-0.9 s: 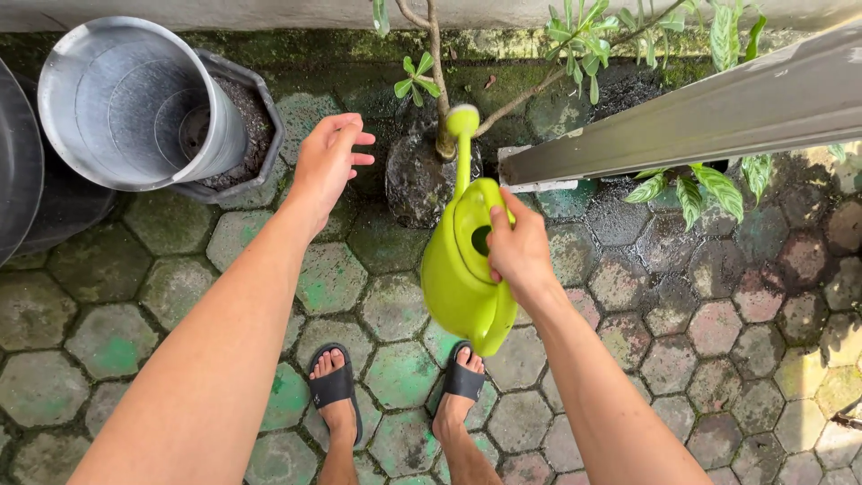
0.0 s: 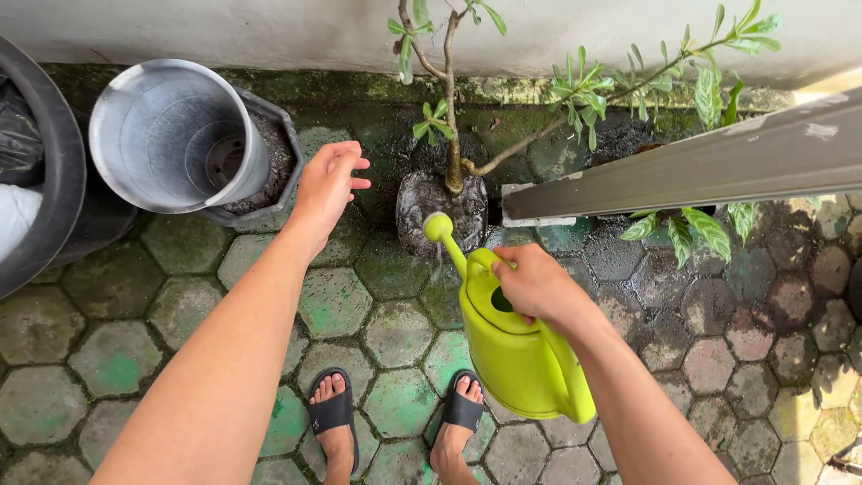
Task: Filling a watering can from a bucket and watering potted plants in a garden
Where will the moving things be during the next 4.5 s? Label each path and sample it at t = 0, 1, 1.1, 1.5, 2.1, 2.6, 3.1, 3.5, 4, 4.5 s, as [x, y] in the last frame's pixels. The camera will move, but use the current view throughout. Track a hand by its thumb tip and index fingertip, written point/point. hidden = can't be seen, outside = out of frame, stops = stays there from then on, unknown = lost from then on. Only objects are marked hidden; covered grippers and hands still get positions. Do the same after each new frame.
lime green watering can: [519, 337] [491, 300] [472, 238] [462, 274] [481, 177] [475, 348] [489, 161] [467, 353] [515, 248] [439, 330]
left hand: [357, 153]/[359, 148] [314, 153]/[319, 143] [305, 147]/[311, 137] [307, 146]/[313, 139] [298, 142]/[304, 133] [324, 153]/[327, 142] [314, 147]/[319, 138] [337, 150]/[339, 142] [339, 140]/[339, 132] [366, 132]/[366, 125]
right hand: [496, 273]/[489, 259] [497, 223]/[490, 212] [503, 161]/[503, 132] [479, 192]/[481, 176] [577, 105]/[595, 58] [477, 261]/[482, 247] [580, 80]/[595, 28] [496, 276]/[494, 261] [583, 192]/[603, 179] [509, 264]/[503, 257]

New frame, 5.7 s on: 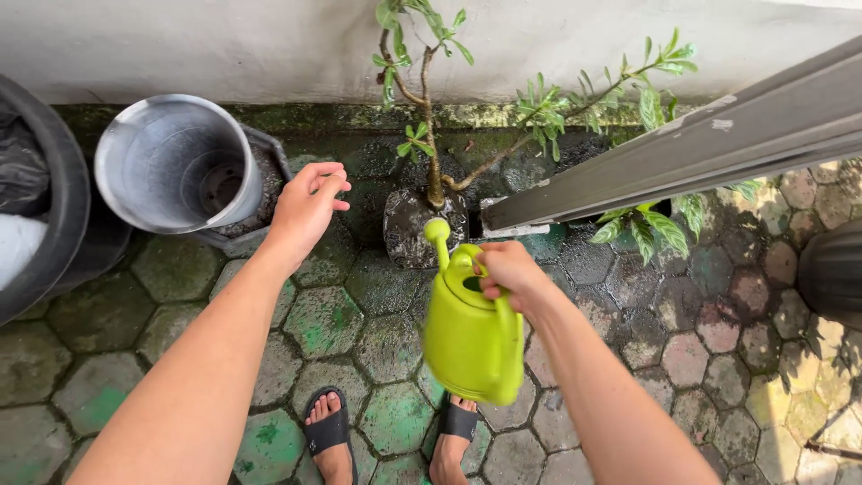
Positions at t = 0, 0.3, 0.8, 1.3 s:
lime green watering can: [471, 327] [488, 333] [589, 261] hidden
left hand: [343, 177]/[343, 170] [310, 181]/[311, 172] outside unknown
right hand: [482, 259]/[485, 250] [487, 302]/[494, 269] [488, 281]/[502, 266] unknown

